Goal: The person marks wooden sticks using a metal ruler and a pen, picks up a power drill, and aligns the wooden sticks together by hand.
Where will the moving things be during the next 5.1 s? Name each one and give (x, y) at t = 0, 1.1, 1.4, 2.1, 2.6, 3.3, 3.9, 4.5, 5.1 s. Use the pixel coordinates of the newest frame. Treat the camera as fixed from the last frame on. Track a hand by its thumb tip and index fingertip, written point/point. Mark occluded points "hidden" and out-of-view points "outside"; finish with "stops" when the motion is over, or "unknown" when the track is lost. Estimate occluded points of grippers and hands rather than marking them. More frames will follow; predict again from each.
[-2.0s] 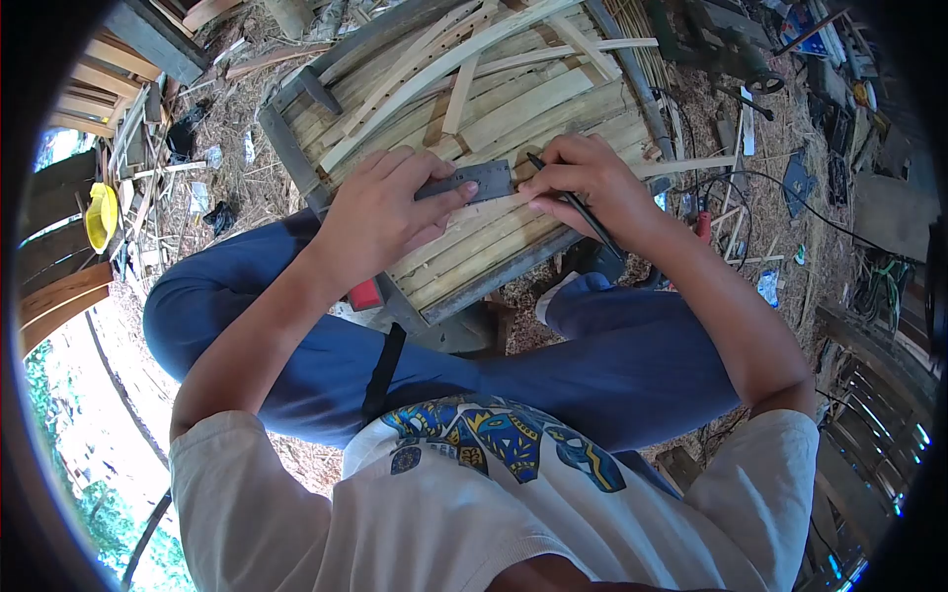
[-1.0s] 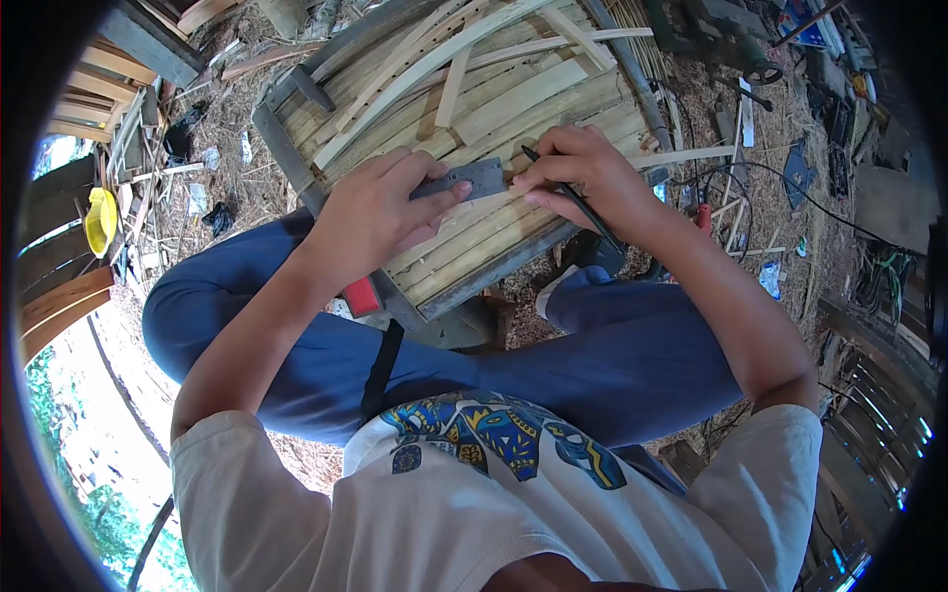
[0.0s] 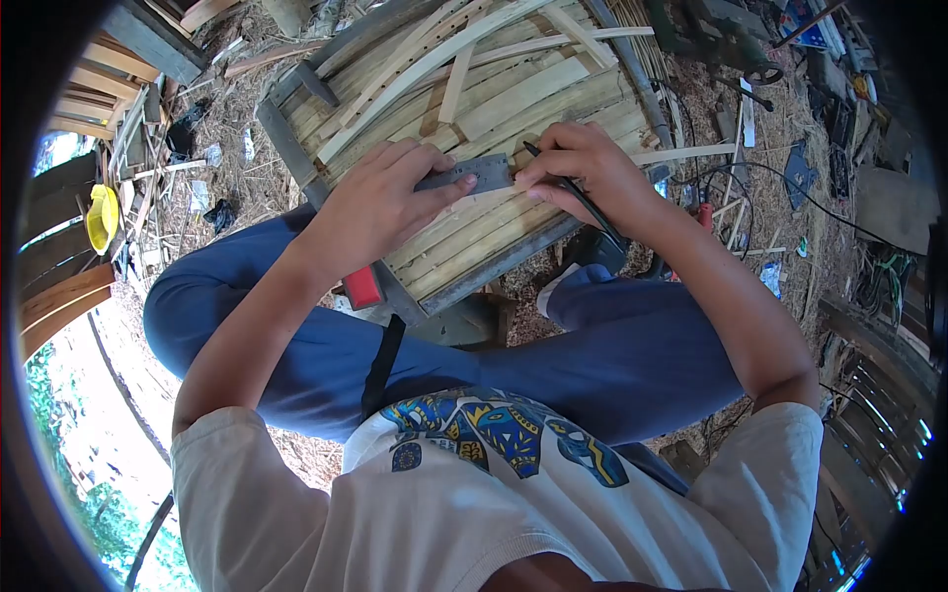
black pen: (576, 194) (576, 193) (577, 193) (576, 193) (576, 193) (575, 193) (575, 192) (595, 191) (585, 194)
right hand: (534, 200)/(526, 181) (534, 198)/(524, 180) (533, 198)/(525, 180) (534, 198)/(525, 181) (534, 198)/(525, 180) (534, 198)/(524, 180) (535, 198)/(525, 181) (543, 186)/(548, 176) (539, 198)/(553, 185)

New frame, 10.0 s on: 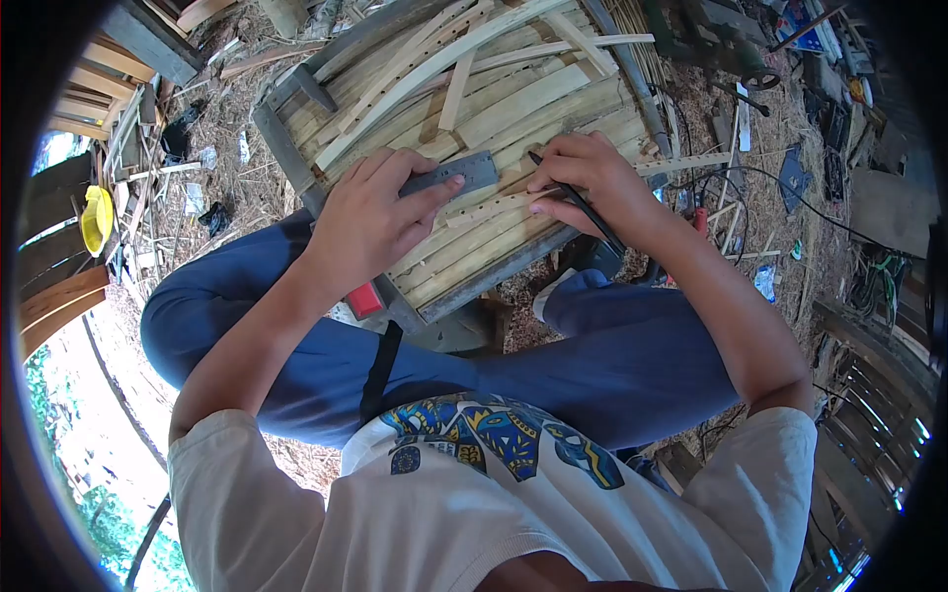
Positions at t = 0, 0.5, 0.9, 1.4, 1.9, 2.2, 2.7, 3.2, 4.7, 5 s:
metal try square with red handle: (424, 181) (423, 181) (423, 182) (437, 161) (434, 173) (419, 179) (376, 113) (404, 25) (356, 56) (356, 56)
black pen: (578, 201) (578, 201) (578, 202) (584, 197) (586, 199) (586, 196) (580, 190) (573, 184) (548, 120) (548, 120)
long wooden stick with drilled holes: (526, 198) (526, 198) (525, 197) (527, 190) (530, 185) (539, 190) (535, 188) (542, 143) stops
left hand: (420, 211)/(460, 185) (422, 212)/(460, 185) (419, 214)/(459, 184) (435, 191)/(472, 159) (436, 201)/(435, 144) (415, 208)/(400, 163) (369, 147)/(368, 34) (393, 48)/outside (731, 250)/(730, 235) (716, 270)/(719, 261)
right hand: (538, 210)/(541, 189) (537, 208)/(540, 189) (538, 209)/(541, 190) (549, 204)/(545, 183) (561, 205)/(556, 184) (558, 212)/(550, 180) (554, 204)/(545, 183) (549, 194)/(539, 165) (786, 250)/(779, 238) (695, 285)/(703, 253)

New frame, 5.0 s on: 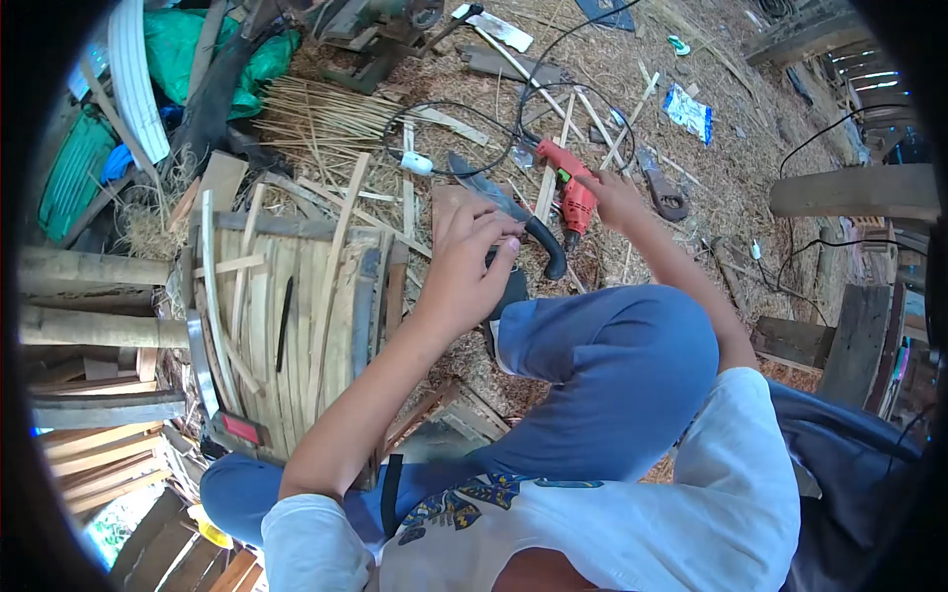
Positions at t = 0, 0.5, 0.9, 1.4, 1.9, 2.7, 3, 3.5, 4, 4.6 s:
long wooden stick with drilled holes: (326, 289) (326, 289) (326, 289) (326, 289) (326, 289) (365, 345) (379, 347) (371, 372) (350, 391) (340, 395)
red power drill: (575, 192) (571, 189) (601, 177) (603, 157) (152, 591) (115, 436) (144, 351) (164, 398) (215, 500) (286, 530)
left hand: (511, 246)/(512, 229) (493, 246)/(494, 228) (474, 247)/(472, 229) (287, 260)/(306, 233) (151, 438)/(165, 407) (322, 462)/(300, 446) (329, 438)/(307, 424) (310, 472)/(297, 464) (302, 485)/(285, 474) (341, 413)/(327, 395)
right hand: (603, 209)/(578, 177) (586, 202)/(561, 192) (624, 200)/(595, 179) (620, 183)/(610, 131) (50, 280)/(170, 287) (206, 354)/(237, 252) (238, 333)/(284, 257) (288, 439)/(297, 320) (385, 500)/(333, 389) (449, 501)/(422, 457)

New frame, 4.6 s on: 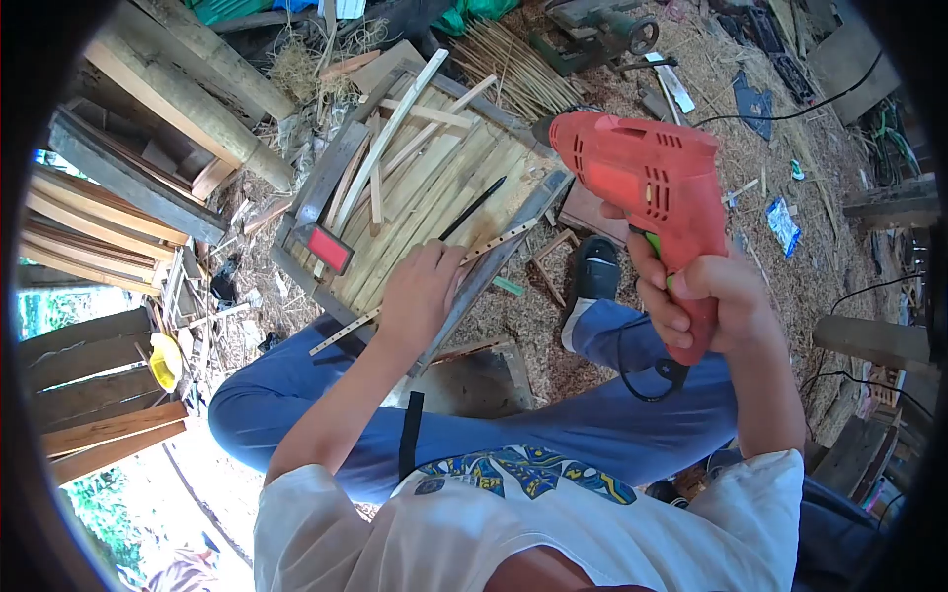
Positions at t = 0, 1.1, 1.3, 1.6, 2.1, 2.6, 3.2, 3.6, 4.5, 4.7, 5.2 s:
metal try square with red handle: (323, 189) (323, 189) (323, 189) (323, 189) (323, 189) (323, 189) (319, 184) (313, 188) (446, 196) (453, 163) (444, 213)
black pen: (472, 209) (472, 209) (472, 209) (472, 209) (472, 209) (472, 209) (472, 209) (472, 220) (578, 138) (581, 136) (508, 145)
long wooden stick with drilled holes: (430, 281) (418, 213) (408, 217) (386, 210) (293, 182) (440, 95) (485, 111) (486, 167) (628, 136) (632, 128) (555, 120)
red power drill: (656, 185) (573, 186) (570, 186) (575, 212) (576, 221) stops
left hand: (461, 276)/(463, 252) (418, 191)/(434, 190) (409, 191)/(426, 185) (376, 188)/(397, 179) (219, 134)/(243, 118) (290, 93)/(313, 98) (323, 205)/(307, 190) (314, 203)/(300, 186) (436, 217)/(434, 167) (454, 189)/(449, 142) (426, 241)/(434, 185)
right hand: (679, 281)/(650, 260) (596, 214)/(589, 183) (586, 216)/(584, 184) (599, 231)/(592, 190) (586, 117)/(584, 96) (366, 155)/(367, 160) (455, 161)/(474, 147) (485, 209)/(482, 192) (576, 148)/(600, 143) (585, 145)/(607, 138) (531, 160)/(547, 142)

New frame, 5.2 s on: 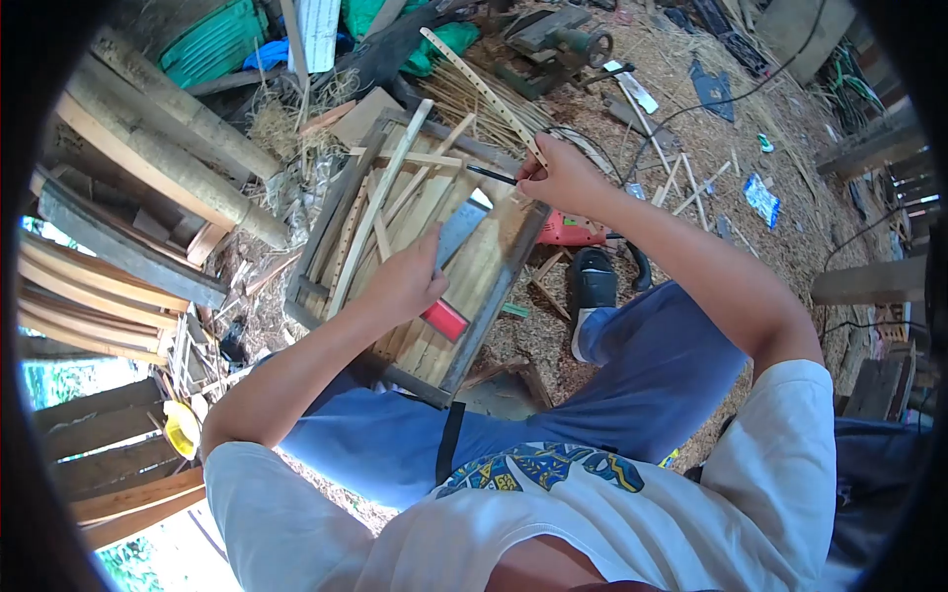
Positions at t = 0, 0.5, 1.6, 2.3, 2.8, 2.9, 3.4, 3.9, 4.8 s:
metal try square with red handle: (449, 249) (353, 242) (241, 206) (279, 296) (335, 283) (340, 280) (340, 280) hidden hidden
black pen: (498, 176) (455, 188) (397, 193) (284, 223) (322, 233) (322, 245) (322, 245) hidden hidden
long wooden stick with drilled holes: (533, 145) (474, 146) (426, 136) (280, 192) (315, 213) (314, 212) (285, 171) (361, 113) (428, 128)
left hand: (436, 277)/(435, 223) (356, 266)/(343, 223) (231, 209)/(240, 200) (273, 297)/(275, 295) (330, 286)/(331, 285) (333, 287)/(336, 285) (300, 272)/(310, 269) (302, 243)/(307, 238) (328, 208)/(324, 212)
right hand: (520, 187)/(532, 168) (476, 198)/(485, 175) (412, 193)/(432, 171) (286, 225)/(288, 204) (329, 231)/(324, 216) (327, 230)/(324, 216) (283, 188)/(298, 183) (366, 130)/(387, 135) (445, 153)/(455, 158)

